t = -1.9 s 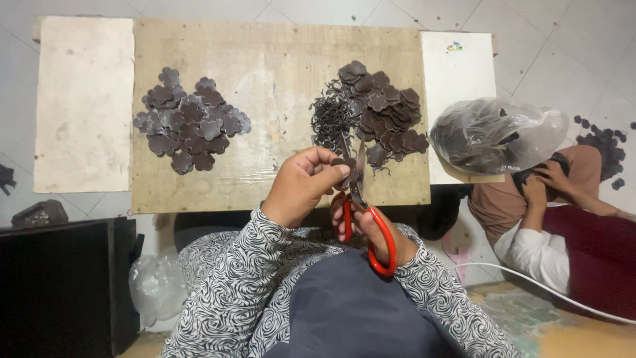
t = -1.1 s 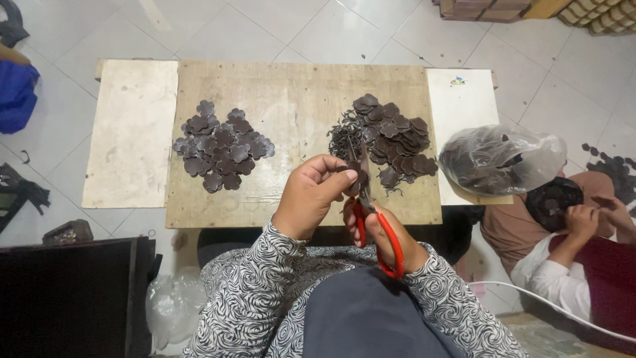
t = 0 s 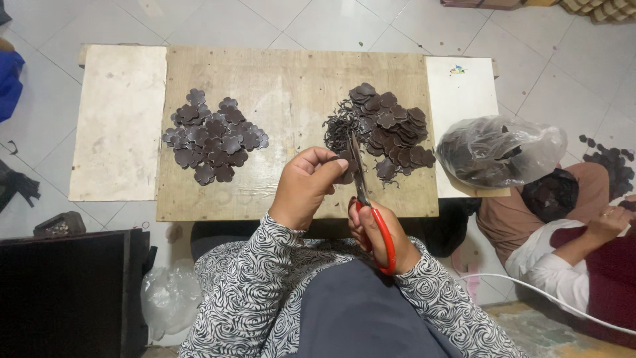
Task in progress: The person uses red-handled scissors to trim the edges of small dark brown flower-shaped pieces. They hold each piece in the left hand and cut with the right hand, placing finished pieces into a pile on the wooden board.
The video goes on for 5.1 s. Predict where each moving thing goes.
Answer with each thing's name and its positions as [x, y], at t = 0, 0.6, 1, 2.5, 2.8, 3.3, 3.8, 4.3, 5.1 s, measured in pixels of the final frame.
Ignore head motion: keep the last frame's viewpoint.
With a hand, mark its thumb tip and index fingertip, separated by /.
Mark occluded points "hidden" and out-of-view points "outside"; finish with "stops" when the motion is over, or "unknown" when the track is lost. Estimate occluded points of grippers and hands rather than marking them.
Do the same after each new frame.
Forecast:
red-handled scissors: [363, 196] [361, 188] [367, 188] [420, 176] [444, 131] [451, 77] [417, 144] [444, 137] [365, 184]
dark brown flower-shaped piece: [347, 165] [339, 160] [252, 134] hidden hidden hidden hidden hidden hidden
dark brown flower-shaped piece: hidden hidden hidden [382, 165] [387, 143] [385, 95] [356, 136] [367, 150] [340, 131]
left hand: [341, 164]/[340, 163] [330, 163]/[333, 152] [257, 141]/[250, 129] [381, 164]/[379, 157] [373, 147]/[374, 150] [333, 121]/[332, 68] [343, 133]/[362, 111] [340, 139]/[366, 126] [339, 134]/[337, 126]
right hand: [364, 208]/[359, 227] [355, 198]/[350, 213] [356, 198]/[357, 212] [399, 180]/[400, 193] [405, 144]/[411, 155] [392, 100]/[417, 99] [377, 160]/[388, 156] [387, 155]/[406, 151] [344, 208]/[346, 200]

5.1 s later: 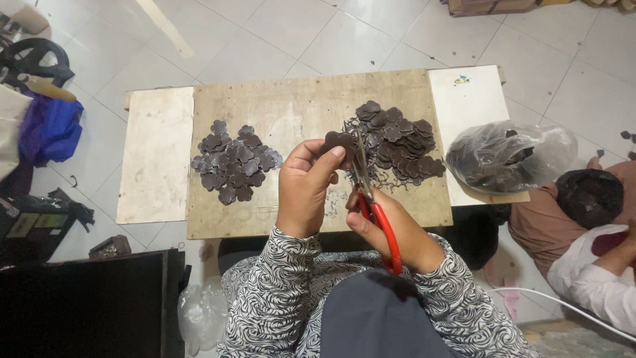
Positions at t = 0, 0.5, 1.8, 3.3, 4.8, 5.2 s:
dark brown flower-shaped piece: [340, 148] [345, 150] [341, 151] [348, 155] [354, 167] [358, 169]
left hand: [338, 151]/[338, 144] [344, 154]/[342, 152] [342, 154]/[336, 146] [348, 161]/[332, 147] [353, 169]/[355, 167] [359, 170]/[359, 170]
right hand: [347, 219]/[351, 212] [365, 204]/[358, 214] [369, 205]/[364, 217] [370, 209]/[362, 218] [381, 216]/[361, 227] [379, 214]/[350, 207]

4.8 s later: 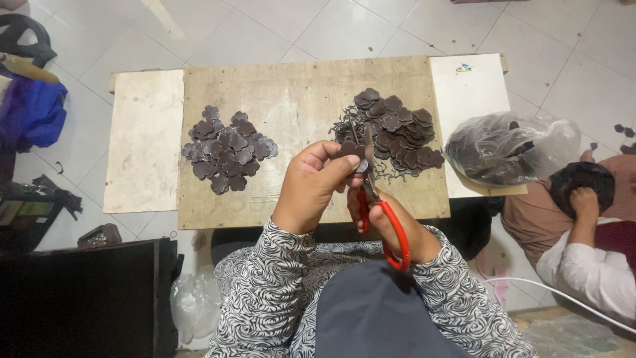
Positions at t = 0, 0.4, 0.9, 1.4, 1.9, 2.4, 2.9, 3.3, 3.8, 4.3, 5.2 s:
red-handled scissors: [372, 194] [375, 191] [374, 188] [373, 188] [373, 186] [369, 190] [365, 192] [365, 191] [369, 190] [368, 183] [358, 198]
dark brown flower-shaped piece: [353, 157] [357, 159] [359, 157] [356, 157] [352, 157] [344, 155] [340, 155] [343, 157] [347, 158] [344, 154] [311, 137]
left hand: [352, 159]/[354, 157] [358, 160]/[358, 161] [358, 158]/[358, 160] [356, 158]/[356, 160] [352, 158]/[353, 159] [346, 156]/[349, 157] [338, 152]/[350, 157] [341, 156]/[353, 157] [347, 155]/[357, 163] [344, 154]/[349, 155] [310, 137]/[309, 132]
right hand: [381, 209]/[359, 219] [379, 207]/[348, 199] [380, 199]/[358, 209] [378, 198]/[353, 203] [373, 197]/[364, 212] [370, 204]/[357, 209] [371, 204]/[354, 211] [366, 205]/[350, 205] [366, 198]/[344, 194] [371, 189]/[357, 207] [362, 214]/[352, 223]

